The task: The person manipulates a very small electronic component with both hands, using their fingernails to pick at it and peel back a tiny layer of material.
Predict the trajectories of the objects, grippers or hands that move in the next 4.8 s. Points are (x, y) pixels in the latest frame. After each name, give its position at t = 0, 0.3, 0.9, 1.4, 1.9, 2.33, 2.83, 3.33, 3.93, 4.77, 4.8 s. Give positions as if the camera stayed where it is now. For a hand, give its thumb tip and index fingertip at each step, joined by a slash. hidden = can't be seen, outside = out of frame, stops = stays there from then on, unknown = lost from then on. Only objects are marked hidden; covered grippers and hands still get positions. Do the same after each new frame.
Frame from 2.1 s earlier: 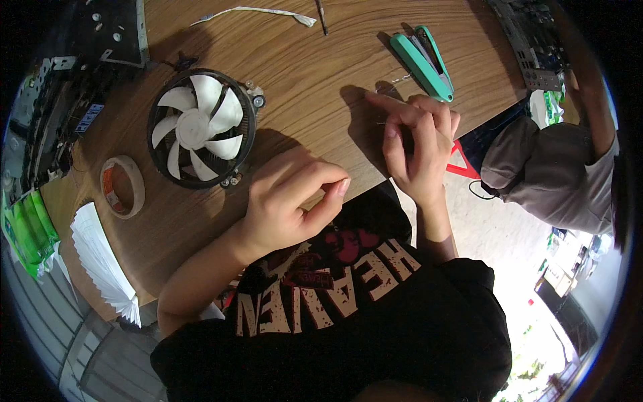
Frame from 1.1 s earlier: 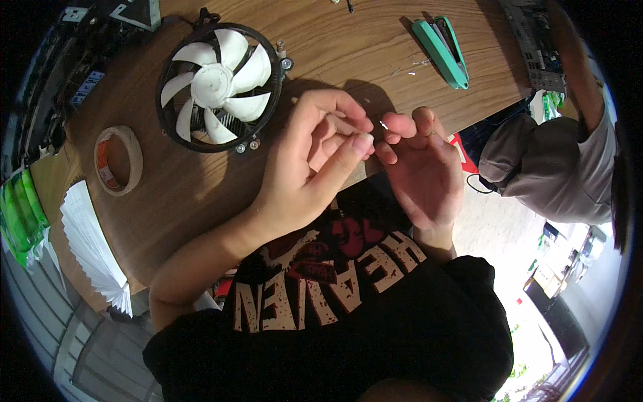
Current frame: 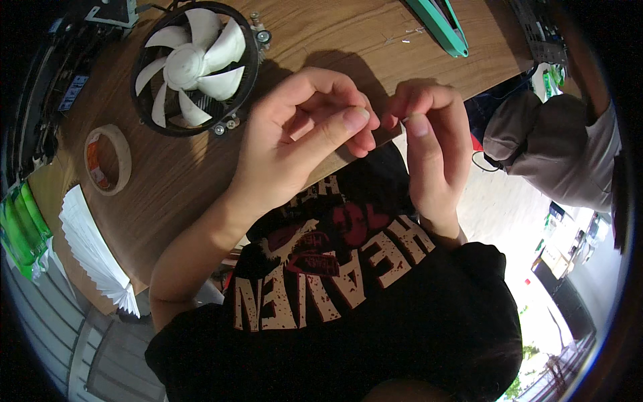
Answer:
small thin metal staple: (404, 121) (391, 116) (365, 105) (363, 107) (363, 109) (368, 112) (367, 118) (364, 123) (367, 123) (363, 110) (363, 108)
left hand: (353, 116)/(359, 98) (346, 112)/(359, 95) (342, 105)/(346, 79) (344, 110)/(345, 85) (352, 124)/(356, 103) (351, 123)/(355, 102) (347, 123)/(348, 78) (348, 125)/(339, 75) (345, 127)/(339, 74) (338, 117)/(328, 67) (337, 115)/(327, 67)
right hand: (413, 115)/(410, 103) (396, 115)/(393, 103) (374, 100)/(365, 98) (373, 102)/(361, 101) (376, 108)/(365, 103) (381, 114)/(368, 100) (379, 117)/(367, 107) (373, 124)/(369, 111) (371, 126)/(376, 112) (375, 116)/(362, 101) (376, 116)/(362, 100)

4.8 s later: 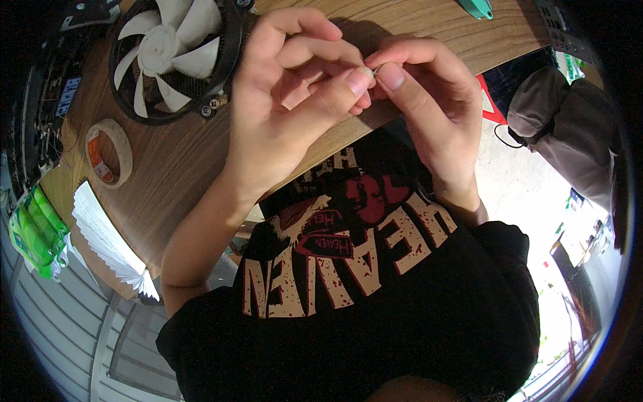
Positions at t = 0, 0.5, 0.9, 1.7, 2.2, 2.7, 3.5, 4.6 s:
small thin metal staple: (376, 70) (372, 67) (367, 64) (367, 61) (368, 63) (363, 70) (363, 73) (368, 82)
left hand: (345, 80)/(328, 24) (351, 79)/(335, 32) (339, 76)/(320, 36) (345, 76)/(326, 34) (339, 75)/(320, 24) (336, 76)/(319, 21) (334, 78)/(322, 20) (352, 88)/(341, 25)
right hand: (393, 79)/(375, 61) (384, 84)/(368, 57) (381, 84)/(367, 50) (382, 76)/(364, 51) (384, 77)/(367, 46) (374, 92)/(364, 55) (381, 92)/(371, 45) (383, 90)/(378, 73)

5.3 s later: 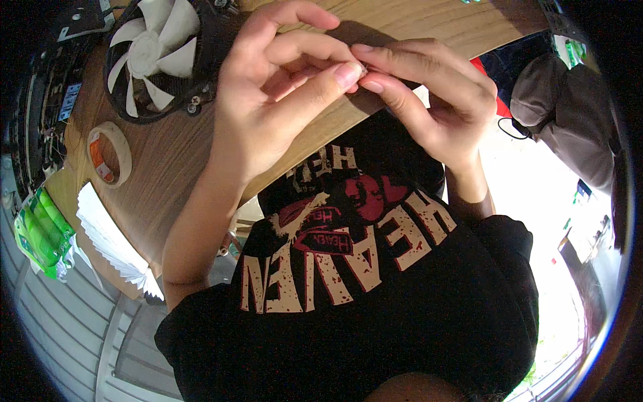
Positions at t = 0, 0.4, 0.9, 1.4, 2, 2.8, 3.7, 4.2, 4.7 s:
small thin metal staple: (362, 68) (360, 67) (362, 64) (358, 67) (355, 63) (355, 60) (352, 66) (344, 65) (345, 60)
left hand: (334, 68)/(317, 17) (328, 65)/(312, 19) (333, 63)/(316, 17) (331, 66)/(319, 20) (329, 61)/(312, 18) (330, 68)/(305, 21) (338, 69)/(305, 26) (331, 61)/(284, 19) (324, 62)/(291, 17)
right hand: (372, 84)/(367, 50) (370, 88)/(365, 57) (379, 70)/(368, 53) (370, 77)/(376, 36) (362, 82)/(380, 33) (365, 77)/(361, 47) (374, 76)/(366, 61) (349, 80)/(346, 54) (356, 67)/(352, 46)

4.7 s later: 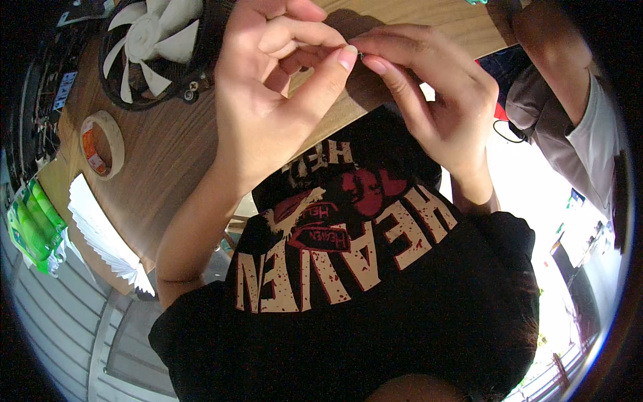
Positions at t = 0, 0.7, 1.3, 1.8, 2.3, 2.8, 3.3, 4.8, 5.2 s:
small thin metal staple: (360, 54) (349, 55) hidden hidden hidden hidden (272, 44) (247, 46) (252, 47)
left hand: (337, 55)/(307, 6) (337, 60)/(307, 11) (308, 75)/(281, 32) (290, 48)/(278, 18) (305, 49)/(284, 23) (300, 39)/(265, 9) (262, 53)/(263, 35) (230, 60)/(225, 44) (233, 61)/(229, 44)
right hand: (370, 63)/(368, 41) (354, 71)/(353, 57) (325, 81)/(329, 70) (331, 78)/(338, 68) (334, 59)/(333, 45) (318, 43)/(319, 31) (293, 50)/(292, 42) (254, 45)/(253, 34) (259, 49)/(257, 31)

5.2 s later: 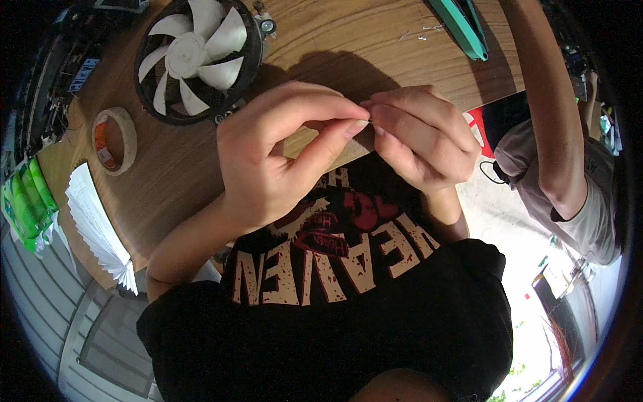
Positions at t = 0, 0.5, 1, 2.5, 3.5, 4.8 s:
left hand: (343, 123)/(348, 109) (341, 126)/(349, 107) (341, 124)/(347, 111) (347, 125)/(360, 103) (340, 107)/(358, 97) (354, 115)/(352, 106)

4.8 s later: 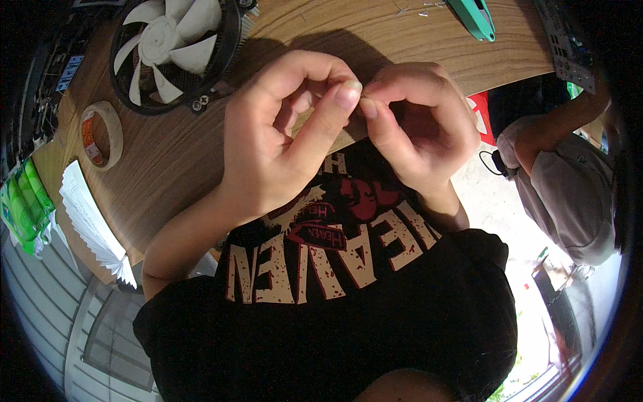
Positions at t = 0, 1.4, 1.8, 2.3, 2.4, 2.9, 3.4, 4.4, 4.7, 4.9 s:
small thin metal staple: (362, 95) (363, 88) (356, 87) (359, 82) (356, 85) (354, 92) (362, 96) (361, 83) (362, 87) (362, 93)
left hand: (349, 95)/(348, 84) (349, 87)/(340, 76) (344, 82)/(336, 74) (344, 87)/(351, 73) (341, 94)/(345, 81) (338, 98)/(342, 85) (340, 99)/(346, 89) (346, 93)/(346, 84) (349, 94)/(350, 85) (347, 96)/(345, 88)
right hand: (368, 101)/(376, 92) (357, 102)/(362, 82) (354, 96)/(359, 81) (361, 94)/(365, 75) (361, 94)/(363, 75) (363, 106)/(364, 89) (425, 16)/(425, 6) (402, 4)/outside (368, 4)/outside (320, 17)/(313, 1)

